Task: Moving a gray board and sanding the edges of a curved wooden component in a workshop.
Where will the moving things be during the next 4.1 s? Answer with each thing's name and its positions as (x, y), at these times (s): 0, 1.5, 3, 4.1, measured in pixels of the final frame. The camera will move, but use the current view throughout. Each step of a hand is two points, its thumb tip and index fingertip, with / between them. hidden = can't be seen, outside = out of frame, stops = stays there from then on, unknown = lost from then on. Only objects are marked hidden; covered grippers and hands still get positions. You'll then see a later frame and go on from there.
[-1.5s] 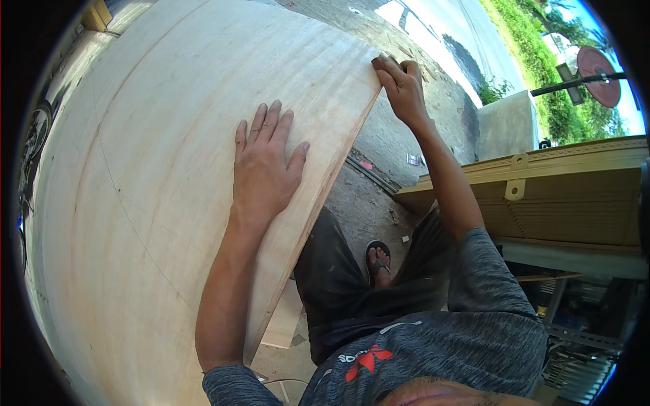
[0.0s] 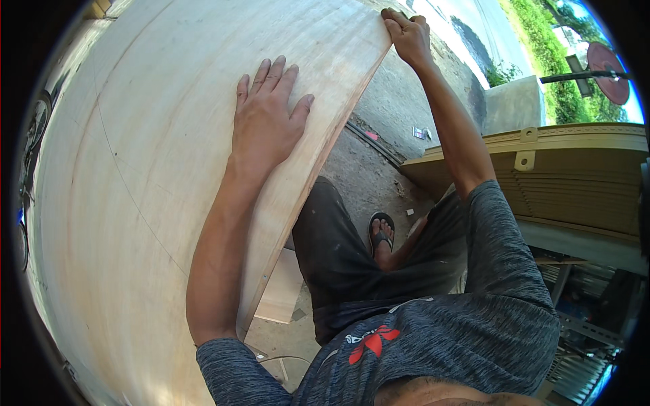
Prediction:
small sanding block with reddish sandpaper: (396, 15) (304, 130) (318, 117) hidden
right hand: (386, 23)/(383, 13) (297, 156)/(290, 132) (309, 139)/(304, 121) (317, 83)/(317, 73)

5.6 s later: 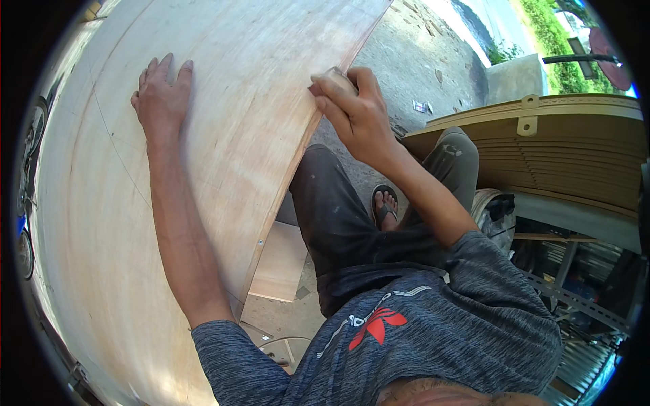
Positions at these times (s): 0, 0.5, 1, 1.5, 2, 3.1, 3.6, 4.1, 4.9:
small sanding block with reddish sandpaper: (329, 79) (371, 25) (374, 9) (363, 5) (357, 39) (376, 32) (301, 139) hidden hidden
left hand: (186, 64)/(166, 54) (194, 55)/(172, 45) (198, 55)/(176, 45) (169, 75)/(140, 74) (174, 101)/(145, 92) (185, 106)/(150, 95) (191, 90)/(154, 81) (195, 74)/(166, 72) (194, 66)/(163, 61)
right hand: (321, 100)/(318, 82) (357, 36)/(353, 27) (361, 15)/(359, 5) (350, 16)/(347, 4) (344, 47)/(343, 36) (364, 34)/(369, 27) (284, 145)/(289, 135) (309, 87)/(316, 77) (319, 77)/(327, 68)

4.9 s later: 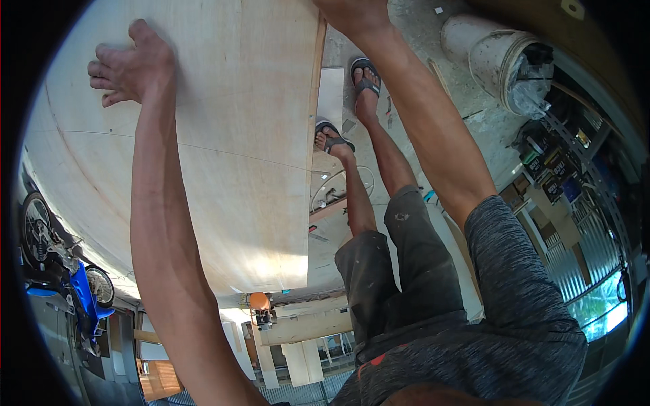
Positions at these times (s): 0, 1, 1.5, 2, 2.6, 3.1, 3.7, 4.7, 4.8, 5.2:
small sanding block with reddish sandpaper: hidden (309, 22) hidden hidden hidden hidden (311, 114) (312, 129) (304, 72) (306, 70)
left hand: (142, 23)/(105, 50) (148, 30)/(110, 56) (157, 28)/(114, 54) (154, 31)/(113, 55) (158, 27)/(115, 53) (137, 35)/(107, 58) (185, 111)/(148, 110) (191, 107)/(153, 106) (187, 107)/(150, 107) (185, 109)/(148, 109)
right hand: outside (296, 32)/(297, 23) unknown

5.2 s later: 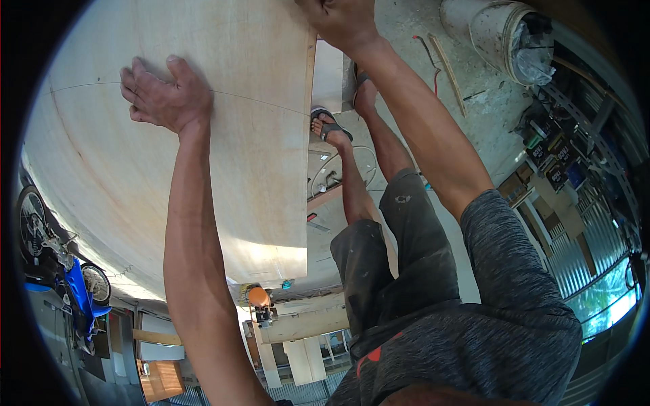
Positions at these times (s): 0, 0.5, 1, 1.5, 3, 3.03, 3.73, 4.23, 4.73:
small sanding block with reddish sandpaper: (310, 9) (313, 3) hidden hidden (315, 21) outside outside outside (313, 78)
left hand: (176, 54)/(139, 58) (181, 51)/(141, 56) (178, 53)/(140, 56) (179, 52)/(142, 55) (185, 64)/(143, 65) (187, 63)/(144, 64) outside (357, 125)/(314, 107) (347, 175)/(317, 160)
right hand: outside (309, 17)/(309, 3) (307, 0)/outside outside (300, 44)/(298, 33) (303, 0)/outside unknown

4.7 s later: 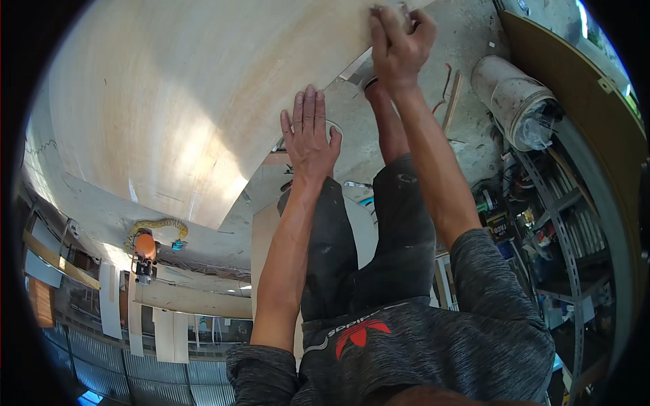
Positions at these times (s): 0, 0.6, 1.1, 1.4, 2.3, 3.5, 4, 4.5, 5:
small sanding block with reddish sandpaper: (394, 13) (335, 62) (325, 71) (319, 77) hidden hidden (334, 69) (292, 104) (297, 104)
left hand: (334, 127)/(319, 92) (262, 138)/(247, 114) (187, 102)/(159, 105) (182, 104)/(153, 110) unknown
right hand: (373, 22)/(378, 10) (326, 65)/(324, 57) (346, 46)/(351, 36) (314, 81)/(315, 75) (330, 48)/(335, 41) (335, 45)/(341, 35) (309, 81)/(313, 77) (289, 102)/(290, 100) (315, 55)/(321, 45)

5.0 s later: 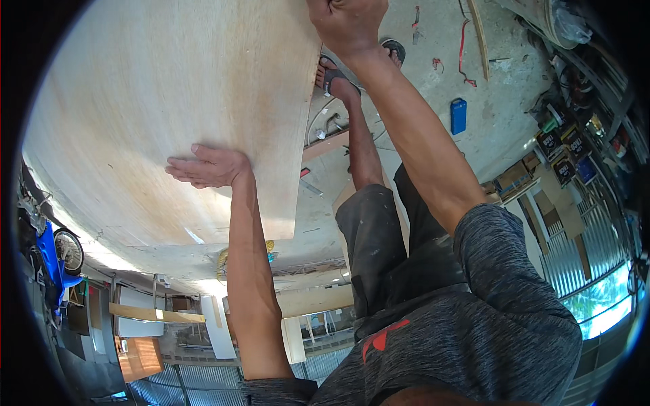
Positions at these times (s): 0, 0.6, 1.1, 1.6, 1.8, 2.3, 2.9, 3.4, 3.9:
small sanding block with reddish sandpaper: (304, 85) (310, 83) outside outside outside outside outside outside outside
left hand: (192, 146)/(169, 165) (199, 148)/(174, 163) (201, 150)/(176, 165) (169, 69)/(157, 102) (157, 31)/(133, 70) (156, 31)/(130, 70) (160, 34)/(135, 70) stops
right hand: (295, 27)/(293, 14) (300, 79)/(295, 71) outside outside outside unknown

